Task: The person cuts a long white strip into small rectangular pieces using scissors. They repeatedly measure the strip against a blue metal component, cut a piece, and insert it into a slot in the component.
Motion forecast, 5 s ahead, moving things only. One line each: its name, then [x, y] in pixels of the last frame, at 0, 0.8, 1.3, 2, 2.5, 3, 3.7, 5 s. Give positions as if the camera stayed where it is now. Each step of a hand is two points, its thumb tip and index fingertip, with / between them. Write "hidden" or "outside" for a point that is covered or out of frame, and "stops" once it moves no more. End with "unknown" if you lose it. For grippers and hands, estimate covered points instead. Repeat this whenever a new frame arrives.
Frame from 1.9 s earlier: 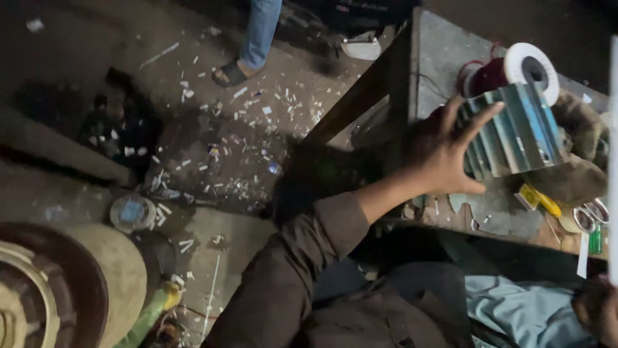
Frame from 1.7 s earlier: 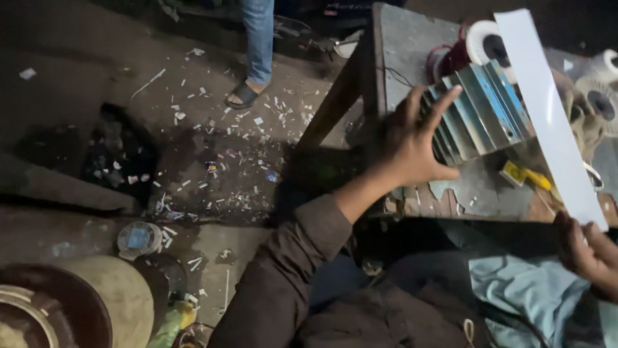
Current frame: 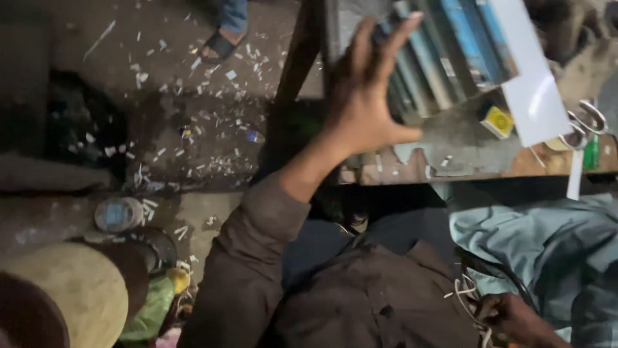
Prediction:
blue finned metal motor housing: [446, 53] [605, 75] stops
long white strip: [521, 53] outside [475, 69] [421, 54] [547, 49] [444, 227] [451, 197] [452, 165]
large silver scissors: [577, 124] [577, 124] [577, 124] [577, 124] [577, 124] [577, 124] [577, 124] [548, 76]
crumpled khaki rag: [575, 43] [575, 43] [548, 43] outside [603, 0] stops
left hand: [416, 131]/[410, 25] [481, 178]/[444, 114] [421, 188]/[413, 163] [357, 222]/[346, 204] [438, 217]/[435, 203] [467, 235]/[471, 223] [330, 204]/[334, 216] [353, 200]/[345, 169]
right hand: [488, 298]/[482, 292] outside [540, 78]/[549, 20] [537, 10]/outside [503, 154]/[505, 144] [455, 224]/[472, 217] [523, 197]/[538, 194] [556, 110]/[568, 93]

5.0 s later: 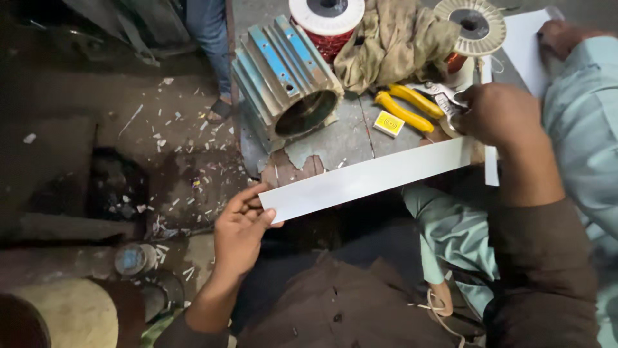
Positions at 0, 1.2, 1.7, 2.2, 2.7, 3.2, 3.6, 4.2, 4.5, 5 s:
long white strip: [367, 179] [405, 133] [409, 132] [407, 132] [405, 132] stops
large silver scissors: [446, 99] [360, 229] [333, 215] [332, 209] stops
left hand: [271, 212]/[265, 188] [314, 168]/[307, 150] [319, 170]/[314, 157] [318, 172]/[314, 158] stops
right hand: [457, 124]/[466, 109] [363, 271]/[369, 257] [324, 255]/[334, 243] [320, 247]/[333, 242] [320, 247]/[336, 242] [319, 245]/[333, 240] [317, 245]/[334, 241] [316, 242]/[333, 241] stops

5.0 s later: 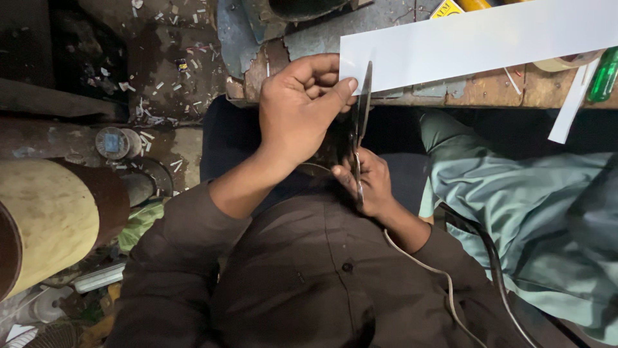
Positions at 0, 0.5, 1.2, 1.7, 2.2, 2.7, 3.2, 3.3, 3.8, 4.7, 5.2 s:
long white strip: [489, 40] [489, 40] [490, 46] [493, 54] [497, 52] [520, 40] stops
small white rectangular piece: hidden hidden hidden hidden hidden [352, 71] [349, 73] [354, 73] [371, 80] [380, 125] [374, 139]
large silver scissors: [360, 134] [358, 133] [358, 134] [358, 130] [359, 120] [360, 117] [484, 46] [504, 26] outside stops
left hand: [350, 82]/[346, 61] [348, 84]/[346, 51] [345, 86]/[347, 50] [344, 92]/[345, 54] [343, 93]/[344, 55] [343, 93]/[345, 55] [335, 105]/[339, 53] [336, 111]/[341, 55] [342, 144]/[353, 69] [350, 136]/[352, 111] [347, 142]/[347, 132]
right hand: [333, 169]/[352, 173] [331, 169]/[351, 174] [329, 169]/[349, 174] [328, 168]/[348, 171] [331, 165]/[351, 169] [330, 165]/[351, 170] [464, 124]/[468, 115] [503, 100]/[514, 87] [423, 112]/[465, 86] [407, 137]/[408, 129] [391, 148]/[394, 140]

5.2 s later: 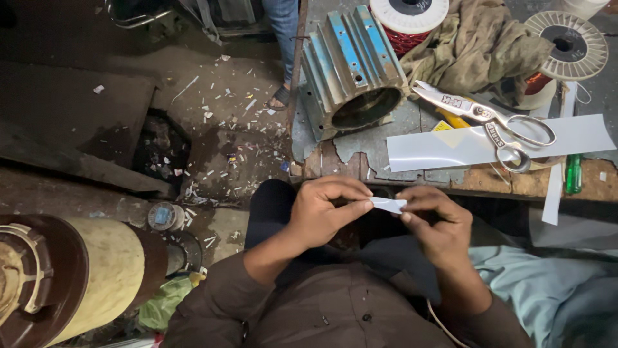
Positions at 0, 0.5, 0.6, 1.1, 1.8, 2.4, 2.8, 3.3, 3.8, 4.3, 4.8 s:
blue finned metal motor housing: [354, 72] [354, 72] [354, 72] [353, 67] [358, 93] [360, 93] [366, 91] stops
small white rectangular piece: [388, 205] [380, 204] [379, 200] [386, 152] [380, 142] [383, 141] [386, 140] [388, 138] [391, 167] [393, 165] [427, 179]
large silver scissors: [482, 113] [482, 113] [482, 113] [482, 113] [482, 113] [482, 113] [482, 113] [482, 113] [482, 113] [489, 115] [504, 114]
left hand: [368, 205]/[367, 198] [362, 204]/[362, 199] [362, 205]/[360, 196] [341, 111]/[325, 4] [355, 107]/[320, 41] [366, 119]/[325, 46] [371, 124]/[330, 48] [374, 141]/[338, 80] [386, 170]/[383, 161] [379, 174]/[382, 162] [420, 185]/[422, 178]
right hand: [402, 214]/[404, 207] [374, 210]/[381, 207] [376, 205]/[384, 203] [385, 156]/[395, 161] [380, 150]/[392, 157] [375, 133]/[383, 140] [372, 131]/[382, 139] [397, 144]/[402, 145] [505, 146]/[515, 132] [507, 153]/[521, 127] [519, 136]/[536, 127]

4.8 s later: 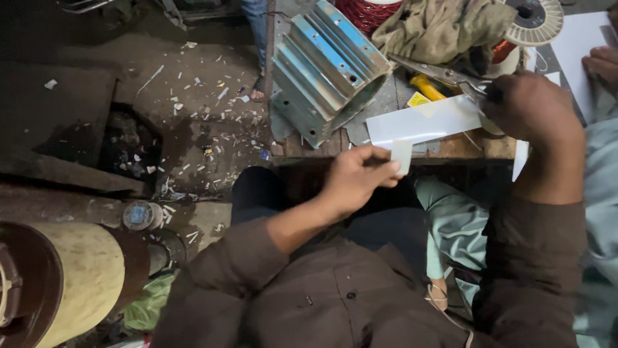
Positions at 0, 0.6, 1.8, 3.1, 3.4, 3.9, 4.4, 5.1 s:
small white rectangular piece: [401, 157] [385, 129] [383, 127] [381, 126] [379, 127] [380, 133] [379, 136] [376, 142]
large silver scissors: [468, 85] [415, 188] [374, 189] [370, 189] [369, 190] [368, 190] [369, 189] [370, 182]
left hand: [394, 163]/[396, 156] [379, 143]/[379, 134] [379, 141]/[377, 132] [374, 142]/[366, 118] [371, 142]/[376, 123] [371, 146]/[376, 124] [368, 150]/[375, 129] [367, 155]/[374, 134]
right hand: [484, 105]/[499, 96] [380, 216]/[391, 214] [351, 213]/[363, 217] [351, 212]/[361, 217] [349, 211]/[361, 218] [345, 210]/[360, 218] stops

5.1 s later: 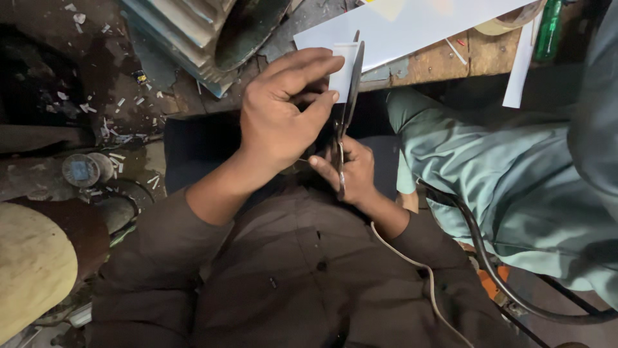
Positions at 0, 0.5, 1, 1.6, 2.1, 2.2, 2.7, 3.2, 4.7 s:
blue finned metal motor housing: [208, 27] [208, 27] [208, 27] [208, 27] [208, 27] [208, 27] [208, 27] outside outside
small white rectangular piece: [344, 72] [342, 77] [329, 87] [346, 111] [363, 130] [361, 131] [338, 140] hidden [306, 42]
large silver scissors: [342, 124] [343, 126] [413, 74] outside stops
left hand: [331, 93]/[338, 59] [332, 96]/[338, 61] [329, 106]/[314, 48] [333, 125]/[333, 112] [336, 142]/[335, 124] [336, 143]/[335, 127] [315, 144]/[314, 135] [295, 65]/outside [276, 44]/outside
right hand: [311, 158]/[332, 163] [311, 158]/[335, 164] [378, 130]/[394, 127] [426, 75]/[430, 54] [358, 140]/[360, 124] [356, 142]/[361, 128] [330, 152]/[336, 138] [311, 46]/[319, 42] [292, 38]/[302, 23]

